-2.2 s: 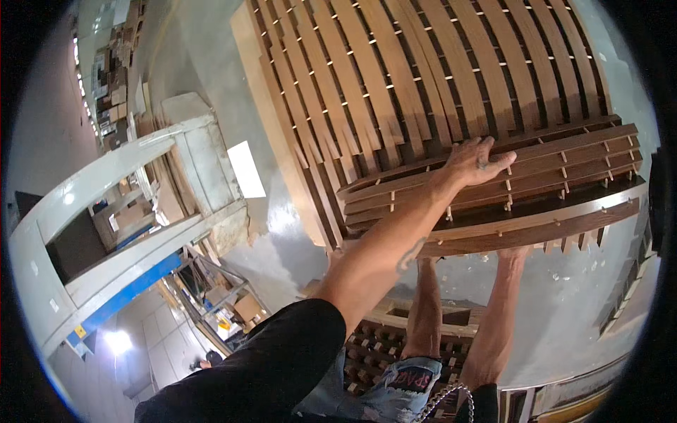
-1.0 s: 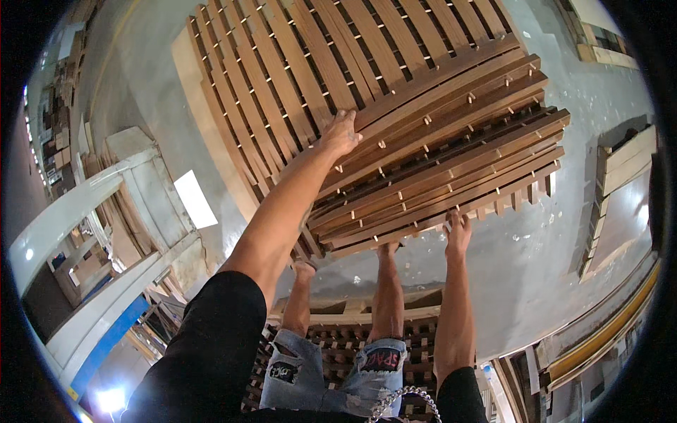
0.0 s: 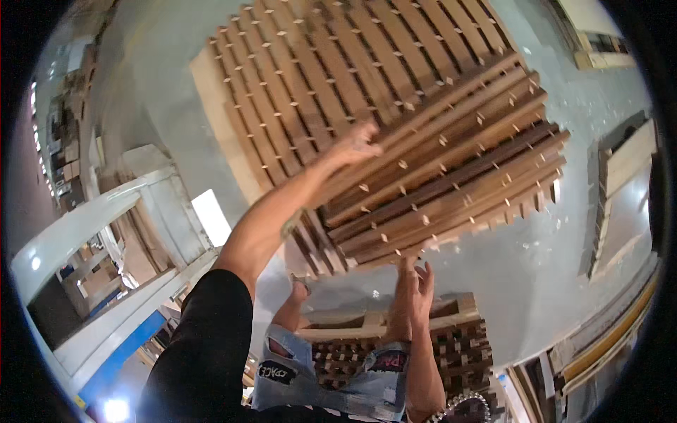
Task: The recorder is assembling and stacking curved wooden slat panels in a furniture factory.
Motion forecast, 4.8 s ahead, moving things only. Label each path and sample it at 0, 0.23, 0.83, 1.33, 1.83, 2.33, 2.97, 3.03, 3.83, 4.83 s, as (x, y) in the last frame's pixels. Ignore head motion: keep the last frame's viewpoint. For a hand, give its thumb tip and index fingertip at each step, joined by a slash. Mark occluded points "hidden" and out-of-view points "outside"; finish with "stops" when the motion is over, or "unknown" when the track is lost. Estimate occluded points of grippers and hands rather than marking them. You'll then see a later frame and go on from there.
curved wooden slat with dowels: (413, 122) (385, 172) (196, 174) (208, 171) (221, 143) (219, 124) (231, 135) (232, 135) (234, 138) (228, 132)
left hand: (382, 148)/(375, 130) (419, 153)/(412, 145) (221, 220)/(232, 215) (229, 185)/(240, 183) (238, 145)/(235, 145) (240, 135)/(235, 129) (245, 135)/(235, 127) (246, 136)/(235, 127) (241, 133)/(242, 135) (273, 201)/(283, 203)
right hand: (412, 275)/(426, 263) (323, 295)/(351, 261) (261, 307)/(272, 295) (279, 264)/(286, 255) (266, 222)/(279, 221) (271, 211)/(273, 209) (271, 208)/(271, 208) (271, 209)/(271, 208) (273, 209)/(275, 207) (325, 219)/(337, 218)

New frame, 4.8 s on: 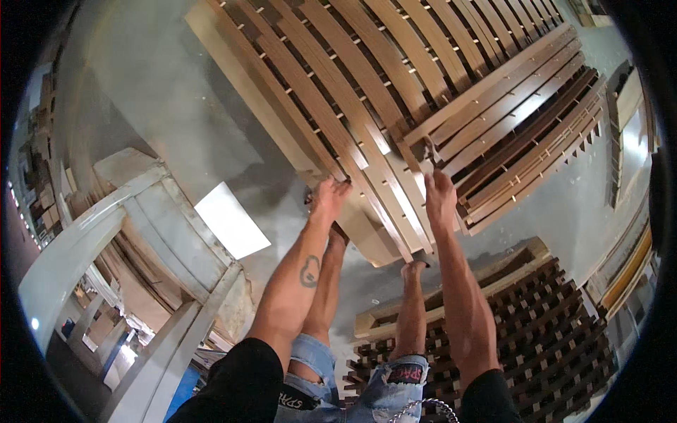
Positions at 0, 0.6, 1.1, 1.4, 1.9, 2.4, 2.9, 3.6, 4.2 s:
curved wooden slat with dowels: (489, 81) (486, 73) (570, 114) (466, 169) (310, 197) (318, 181) (320, 193) (316, 172) (323, 183)
left hand: (329, 175)/(337, 177) (311, 217)/(314, 217) (391, 207)/(384, 195) (431, 171)/(427, 159) (324, 199)/(316, 193) (318, 165)/(312, 165) (299, 159)/(299, 151) (299, 156)/(295, 146) (306, 154)/(293, 144)
right hand: (430, 176)/(435, 174) (400, 130)/(397, 131) (449, 218)/(444, 218) (404, 326)/(414, 315) (389, 288)/(403, 278) (382, 268)/(393, 264) (399, 263)/(394, 263) (391, 258)/(386, 257) (386, 266)/(383, 263)

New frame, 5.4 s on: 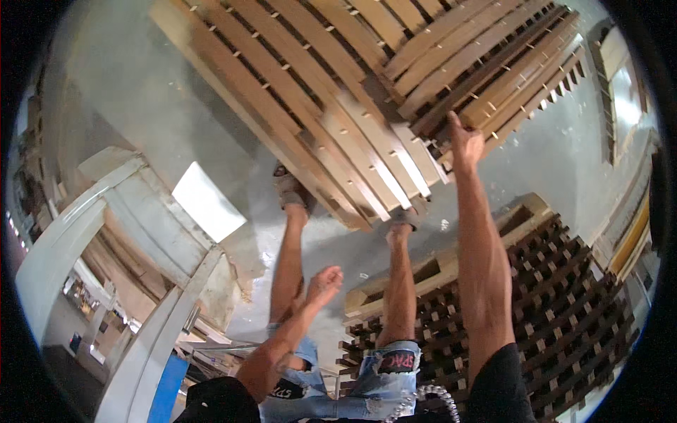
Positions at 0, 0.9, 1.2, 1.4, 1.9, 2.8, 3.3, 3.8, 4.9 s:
curved wooden slat with dowels: (524, 76) (524, 59) (218, 97) (186, 124) (193, 89) (204, 71) (211, 76) (222, 79) (209, 83)
left hand: (340, 274)/(339, 269) (313, 223)/(320, 215) (227, 109)/(266, 109) (194, 123)/(224, 113) (200, 77)/(204, 85) (216, 77)/(210, 78) (217, 78)/(211, 80) (257, 275)/(255, 263) (271, 305)/(265, 298)
right hand: (453, 118)/(464, 129) (424, 233)/(442, 218) (329, 291)/(348, 271) (313, 280)/(328, 253) (269, 188)/(281, 170) (283, 157)/(282, 160) (291, 159)/(288, 159) (318, 210)/(324, 202) (278, 164)/(292, 154)

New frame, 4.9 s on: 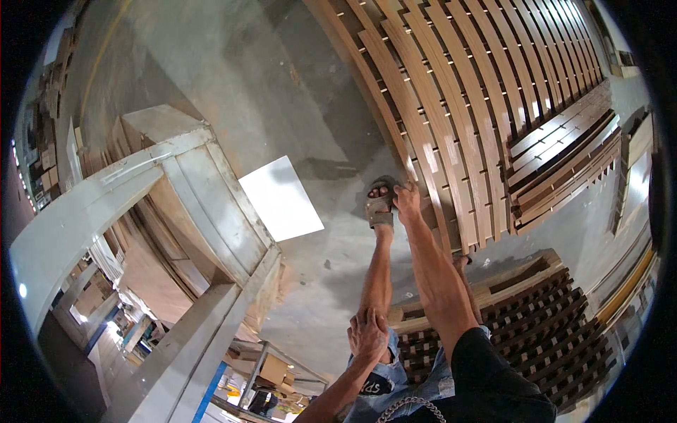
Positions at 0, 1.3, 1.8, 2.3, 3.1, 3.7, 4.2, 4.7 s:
curved wooden slat with dowels: (371, 90) (367, 58) (367, 58) (367, 58) (367, 58) hidden hidden hidden
right hand: (397, 187)/(406, 179) (427, 360)/(429, 350) (411, 367)/(410, 363) (395, 358)/(395, 347) (403, 385)/(392, 380) (323, 400)/(313, 389) (278, 377)/(276, 371) (255, 366)/(257, 360)

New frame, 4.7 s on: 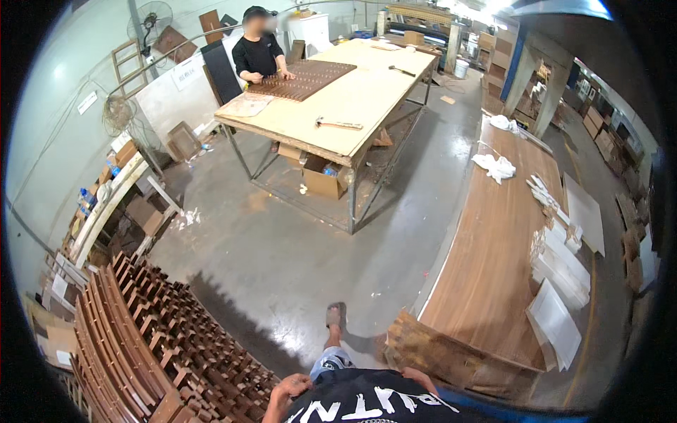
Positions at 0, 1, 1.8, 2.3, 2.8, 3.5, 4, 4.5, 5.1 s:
bundle of curved dark wooden slats: (320, 81) (320, 81) (320, 81) (320, 81) (320, 81) (324, 89) (327, 90) (360, 95) (369, 97)
left hand: (308, 386)/(310, 388) (361, 308)/(362, 316) (404, 202)/(399, 208) (404, 154)/(401, 159) (337, 112)/(341, 114) (274, 108)/(270, 116) (279, 114)/(273, 119) (321, 124)/(313, 128) (342, 119)/(334, 129)
right hand: (397, 380)/(396, 380) (399, 244)/(399, 247) (463, 209)/(462, 213) (448, 152)/(446, 157) (395, 93)/(398, 96) (342, 70)/(345, 70) (348, 73)/(350, 74) (376, 77)/(376, 78) (386, 78)/(386, 79)

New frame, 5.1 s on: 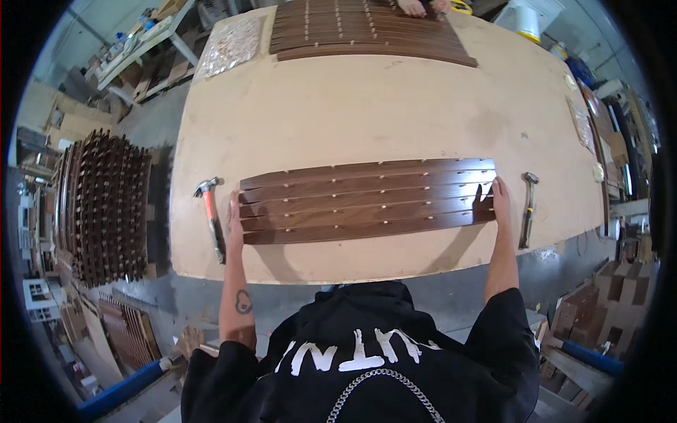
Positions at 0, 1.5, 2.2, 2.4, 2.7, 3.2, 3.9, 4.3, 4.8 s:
bundle of curved dark wooden slats: (368, 201) (376, 185) (370, 184) (361, 185) (361, 186) (363, 204) (296, 290) (229, 333) (158, 324)
left hand: (234, 210)/(225, 206) (244, 174)/(231, 179) (299, 205)/(288, 160) (234, 170)/(221, 177) (238, 177)/(235, 192) (240, 217)/(244, 230) (217, 342)/(229, 347) (205, 388)/(216, 388) (212, 399)/(222, 398)
right hand: (495, 180)/(499, 176) (492, 157)/(502, 163) (475, 167)/(479, 139) (504, 156)/(501, 166) (496, 151)/(488, 166) (497, 151)/(489, 162) (411, 137)/(410, 148) (261, 154)/(274, 160) (116, 218)/(124, 215)

